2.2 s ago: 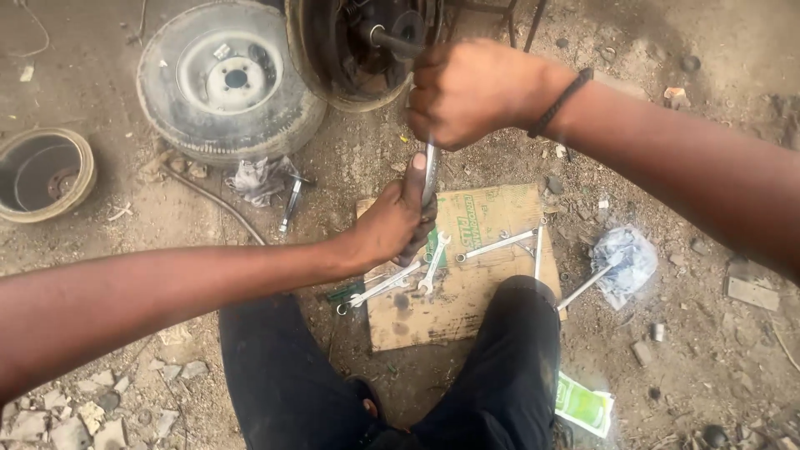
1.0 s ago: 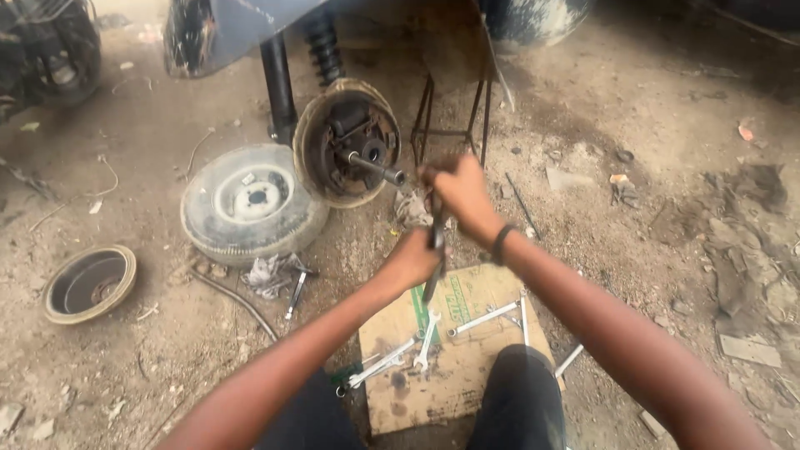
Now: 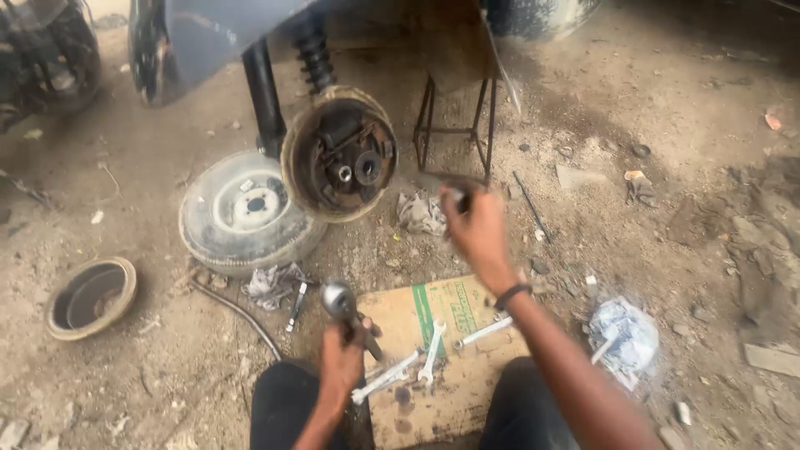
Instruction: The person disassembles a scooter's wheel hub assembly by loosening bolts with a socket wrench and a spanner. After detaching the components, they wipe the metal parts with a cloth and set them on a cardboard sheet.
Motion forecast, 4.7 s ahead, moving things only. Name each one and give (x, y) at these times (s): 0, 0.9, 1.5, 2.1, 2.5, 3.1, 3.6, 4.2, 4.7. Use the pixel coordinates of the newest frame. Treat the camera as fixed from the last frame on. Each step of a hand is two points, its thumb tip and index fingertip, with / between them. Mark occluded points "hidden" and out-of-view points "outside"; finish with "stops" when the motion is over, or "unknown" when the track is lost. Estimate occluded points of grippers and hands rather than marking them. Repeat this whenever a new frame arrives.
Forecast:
chrome ratchet wrench: (351, 320) (330, 254) (326, 256) (286, 295) (331, 336) (328, 285) (341, 291) (385, 263) (400, 247)
socket with extension bar: (448, 185) (365, 180) (360, 192) (372, 179) (373, 176) (382, 166) (444, 246) (429, 190) (426, 186)
left hand: (368, 324)/(372, 326) (346, 245)/(353, 248) (337, 244)/(346, 246) (304, 283)/(309, 281) (329, 318)/(337, 319) (328, 263)/(333, 264) (345, 268)/(349, 269) (401, 255)/(398, 250) (414, 242)/(413, 239)
right hand: (445, 191)/(446, 185) (379, 196)/(388, 186) (367, 205)/(372, 196) (381, 180)/(385, 186) (384, 179)/(388, 179) (396, 159)/(402, 169) (467, 209)/(469, 220) (433, 195)/(432, 185) (440, 206)/(435, 188)

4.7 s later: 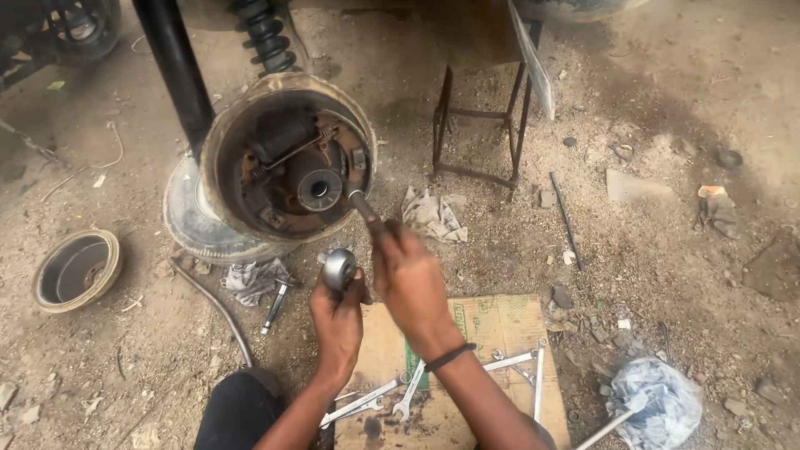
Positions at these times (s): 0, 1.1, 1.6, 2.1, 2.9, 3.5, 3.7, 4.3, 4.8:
chrome ratchet wrench: (341, 283) (353, 295) (379, 311) (382, 260) (385, 260) (382, 279) (385, 292) (356, 306) (323, 304)
socket with extension bar: (370, 216) (366, 203) (339, 220) (337, 212) (339, 216) (344, 217) (342, 218) (347, 221) (304, 216)
left hand: (360, 278)/(359, 273) (370, 284)/(368, 278) (403, 308)/(395, 301) (404, 258)/(407, 256) (397, 252)/(402, 257) (389, 271)/(398, 265) (404, 316)/(412, 322) (351, 352)/(358, 352) (322, 335)/(325, 358)
right hand: (379, 246)/(376, 223) (368, 215)/(369, 193) (417, 226)/(397, 227) (393, 203)/(372, 219) (388, 187)/(373, 216) (379, 184)/(386, 207) (341, 195)/(369, 209) (375, 186)/(372, 190) (310, 228)/(332, 229)

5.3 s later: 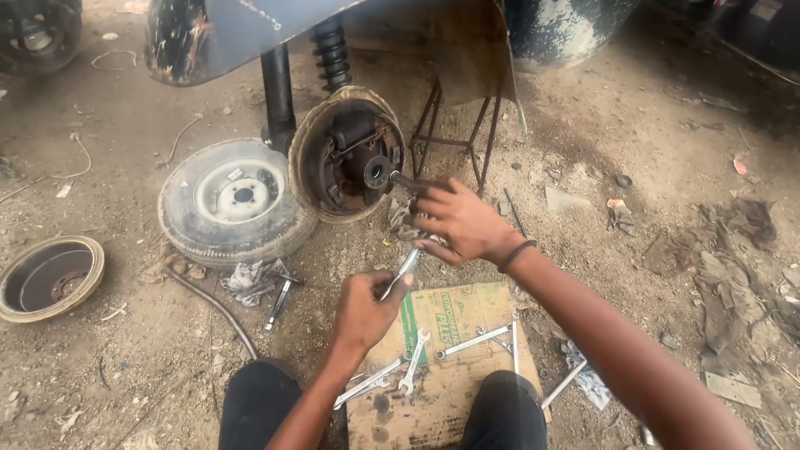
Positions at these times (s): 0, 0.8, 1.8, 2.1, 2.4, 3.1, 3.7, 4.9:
chrome ratchet wrench: (405, 267) (412, 267) (404, 232) (414, 218) (418, 210) (401, 224) (391, 248) (398, 251)
socket with extension bar: (410, 185) (420, 183) (418, 188) (409, 184) (408, 180) (404, 169) (423, 174) hidden
left hand: (409, 279)/(399, 296) (386, 280)/(396, 273) (402, 214)/(393, 224) (408, 207)/(397, 215) (413, 204)/(406, 207) (375, 206)/(380, 212) (345, 224)/(345, 228) (328, 271)/(358, 254)
right hand: (416, 243)/(410, 221) (420, 215)/(428, 219) (423, 215)/(421, 189) (416, 193)/(422, 186) (421, 178)/(424, 169) (415, 170)/(425, 172) (426, 185)/(437, 183) (405, 189)/(405, 190)

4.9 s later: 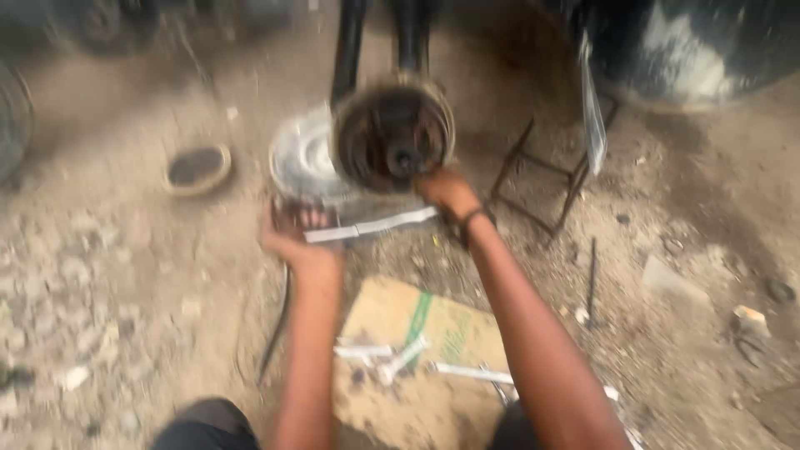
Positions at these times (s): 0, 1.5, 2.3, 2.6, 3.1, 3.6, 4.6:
chrome ratchet wrench: (365, 228) (374, 216) (384, 224) (391, 225) (375, 245) (369, 240) (429, 241)
left hand: (261, 204)/(288, 201) (312, 161)/(312, 168) (370, 229)/(367, 222) (374, 232)/(374, 228) (449, 246)/(425, 202) (452, 236)/(426, 215) (450, 247)/(439, 236)
right hand: (415, 184)/(421, 187) (411, 183)/(407, 189) (419, 183)/(412, 187) (423, 178)/(418, 183) (414, 181)/(407, 175) stops

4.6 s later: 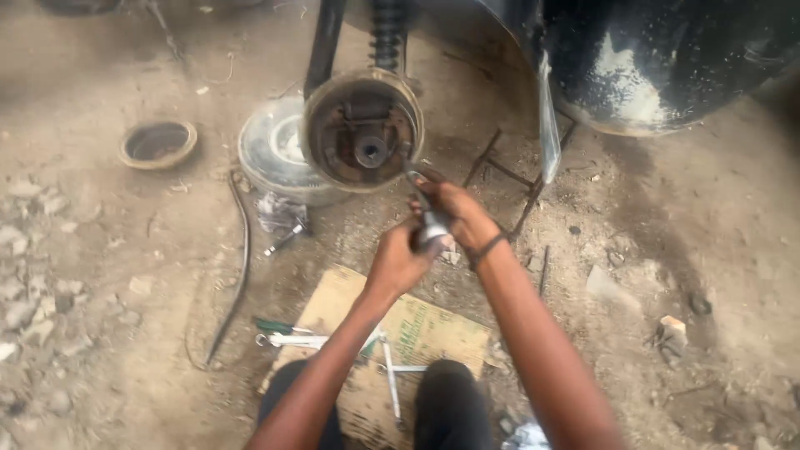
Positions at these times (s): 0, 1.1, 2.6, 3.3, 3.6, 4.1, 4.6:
chrome ratchet wrench: (428, 236) (462, 236) (460, 222) (480, 238) (473, 230) (485, 232) (498, 240)
socket with extension bar: (419, 190) (424, 195) (413, 187) (431, 203) (424, 194) (442, 196) (451, 186)
left hand: (447, 242)/(437, 231) (427, 213)/(434, 215) (418, 196)/(429, 199) (421, 211)/(436, 211) (414, 209)/(430, 202) (461, 188)/(460, 211) (474, 194)/(470, 219)
right hand: (423, 184)/(412, 171) (477, 243)/(473, 223) (479, 223)/(477, 218) (497, 257)/(511, 255) (487, 246)/(502, 248) (500, 256)/(498, 247) (510, 269)/(522, 268)

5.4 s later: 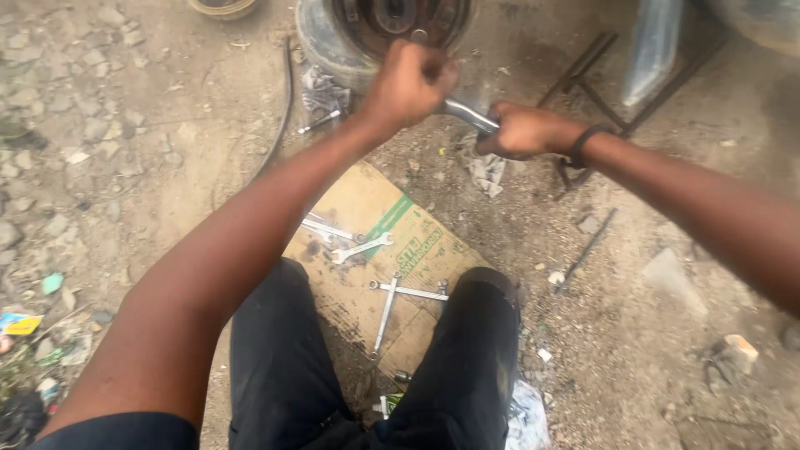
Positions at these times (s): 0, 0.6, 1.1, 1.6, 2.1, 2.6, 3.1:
chrome ratchet wrench: (468, 114) (477, 128) (449, 138) (442, 141) (414, 107) (408, 107) (411, 62)
socket with extension bar: (421, 45) (429, 29) (405, 73) (392, 80) (360, 69) (365, 71) (364, 63)
left hand: (457, 65)/(446, 69) (461, 79)/(458, 91) (409, 90)/(411, 84) (390, 90)/(397, 86) (356, 79)/(363, 79) (353, 93)/(367, 85) (348, 68)/(365, 60)
right hand: (479, 152)/(494, 142) (485, 167)/(503, 172) (454, 163)/(467, 159) (464, 161)/(481, 160) (439, 123)/(451, 103) (433, 112)/(447, 90) (433, 62)/(454, 19)

